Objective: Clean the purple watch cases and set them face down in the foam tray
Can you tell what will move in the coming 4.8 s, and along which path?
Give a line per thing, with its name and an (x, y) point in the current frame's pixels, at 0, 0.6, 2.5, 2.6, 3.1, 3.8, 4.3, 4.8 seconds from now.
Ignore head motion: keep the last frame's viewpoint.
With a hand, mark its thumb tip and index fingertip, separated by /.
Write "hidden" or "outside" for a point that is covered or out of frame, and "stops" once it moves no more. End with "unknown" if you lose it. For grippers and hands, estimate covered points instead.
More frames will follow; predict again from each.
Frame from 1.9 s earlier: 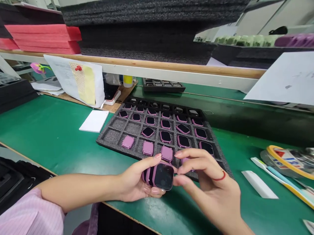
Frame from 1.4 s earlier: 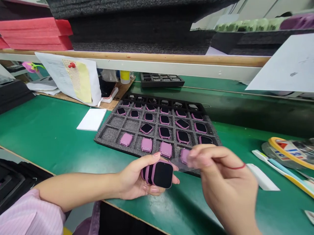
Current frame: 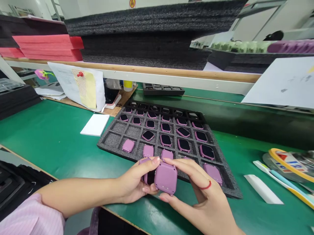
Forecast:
purple watch case: (166, 178) (133, 129) stops
purple watch case: (151, 176) (154, 181) (162, 177) (161, 181) (162, 177) (111, 138) stops
purple watch case: (144, 170) (146, 173) (147, 171) (148, 166) (147, 175) (156, 213) (161, 174) (162, 176)
left hand: (160, 156)/(164, 172) (168, 180)/(164, 184) (160, 155)/(173, 174) (163, 160)/(169, 177) (161, 152)/(167, 174) (176, 191)/outside (158, 152)/(169, 175) (160, 151)/(175, 174)
right hand: (160, 188)/(165, 160) (129, 133)/(132, 126) (171, 196)/(161, 187) (159, 187)/(162, 162) (164, 180)/(161, 159) (121, 135)/(121, 131) (159, 183)/(163, 183) (171, 188)/(177, 172)

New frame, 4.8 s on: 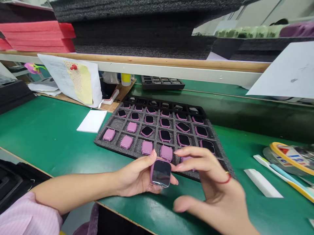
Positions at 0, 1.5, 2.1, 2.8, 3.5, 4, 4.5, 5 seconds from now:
purple watch case: (161, 173) (161, 174) (161, 176) (115, 123) stops
stack of purple watch cases: hidden hidden hidden hidden (156, 128) (179, 134) (207, 141) (187, 144)
left hand: (159, 148)/(174, 172) (157, 150)/(171, 170) (160, 151)/(170, 171) (169, 203)/(168, 203) (175, 214)/(168, 210) (178, 217)/(167, 208) (182, 216)/(167, 206) (166, 160)/(173, 178)
right hand: (170, 187)/(177, 170) (169, 199)/(160, 182) (156, 185)/(160, 160) (110, 127)/(115, 118) (149, 132)/(150, 125) (173, 138)/(171, 129) (199, 143)/(200, 136) (181, 149)/(180, 132)

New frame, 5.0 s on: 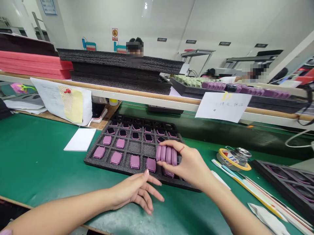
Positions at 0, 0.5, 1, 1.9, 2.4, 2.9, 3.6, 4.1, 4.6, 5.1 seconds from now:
stack of purple watch cases: (167, 155) (156, 183) (156, 184) (153, 184) (146, 181) (151, 186) (150, 189) (151, 193) (149, 189) (152, 192)
white cleaning sponge: (221, 180) (221, 180) (221, 180) (221, 180) (221, 180) (211, 180) (166, 198) (169, 193) (166, 197) (172, 187)
left hand: (152, 169)/(159, 187) (147, 165)/(158, 178) (163, 192)/(162, 181) (165, 208)/(162, 178) (159, 196)/(150, 174) (163, 205)/(155, 181) (163, 206)/(155, 185) (163, 210)/(154, 188) (163, 208)/(154, 187) (164, 212)/(152, 185)
right hand: (163, 160)/(161, 146) (146, 189)/(152, 158) (148, 188)/(153, 156) (146, 187)/(151, 155) (155, 185)/(159, 157) (203, 176)/(205, 176) (162, 191)/(157, 190) (163, 188)/(158, 188) (160, 190)/(156, 189) (167, 182)/(165, 181)

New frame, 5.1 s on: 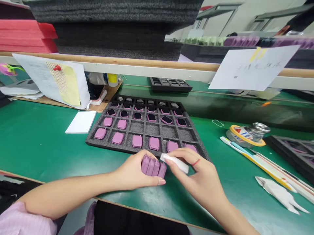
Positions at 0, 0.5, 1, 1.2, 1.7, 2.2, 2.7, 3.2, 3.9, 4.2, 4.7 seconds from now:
stack of purple watch cases: (154, 168) (149, 167) (146, 158) (147, 159) (152, 161) (152, 167) (153, 167) (156, 163) (158, 161) (157, 162) (154, 163)
white cleaning sponge: (175, 163) (229, 147) (216, 140) stops
left hand: (165, 185)/(154, 162) (163, 192)/(151, 158) (163, 178)/(158, 151) (165, 176)/(161, 149) (168, 182)/(160, 150) (159, 176)/(158, 154) (159, 173)/(160, 155) (164, 183)/(162, 142) (163, 169)/(160, 158) (160, 163)/(157, 155) (161, 167)/(158, 155)
right hand: (170, 158)/(167, 158) (215, 143)/(220, 143) (143, 158)/(136, 145) (148, 145)/(136, 148) (162, 142)/(142, 144) (173, 140)/(152, 137) (163, 154)/(145, 142) (142, 171)/(153, 131) (147, 168)/(160, 128) (147, 166)/(160, 129) (144, 167)/(152, 134)

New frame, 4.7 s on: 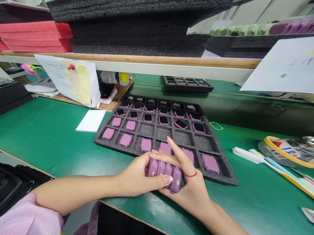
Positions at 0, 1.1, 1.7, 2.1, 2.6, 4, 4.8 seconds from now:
stack of purple watch cases: (164, 174) (160, 177) (160, 178) (161, 177) (162, 179) (157, 170) (160, 174)
purple watch case: hidden hidden hidden hidden hidden (166, 171) (170, 178)
left hand: (173, 180)/(169, 164) (174, 205)/(179, 171) (173, 203)/(178, 173) (171, 192)/(176, 170) (177, 204)/(179, 173) (159, 159)/(174, 166) (162, 166)/(173, 167)
right hand: (152, 176)/(164, 142) (149, 187)/(151, 156) (149, 190)/(152, 157) (180, 163)/(160, 142) (151, 194)/(159, 142) (162, 180)/(170, 177) (180, 167)/(181, 173)

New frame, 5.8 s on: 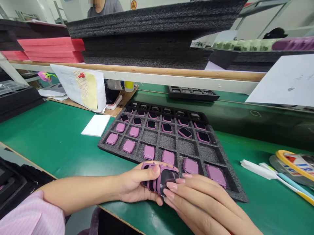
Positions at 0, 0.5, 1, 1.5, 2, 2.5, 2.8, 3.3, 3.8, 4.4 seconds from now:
stack of purple watch cases: (158, 179) (150, 176) (154, 176) (155, 178) (157, 181) (156, 183) (154, 181) (154, 183) (150, 178) (155, 177)
purple watch case: (168, 182) (168, 180) (206, 148) (207, 153) (207, 153) (207, 153) (207, 153) (207, 153) (207, 153) hidden
purple watch case: hidden hidden hidden (162, 179) (165, 182) (163, 184) (163, 182) (164, 185) (165, 182) (185, 144)
left hand: (158, 166)/(172, 171) (159, 160)/(172, 175) (169, 172)/(168, 171) (162, 157)/(169, 177) (163, 158)/(172, 181) (162, 159)/(175, 179) (162, 159)/(174, 180) (162, 162)/(172, 180) (164, 159)/(167, 174) (166, 162)/(167, 178)

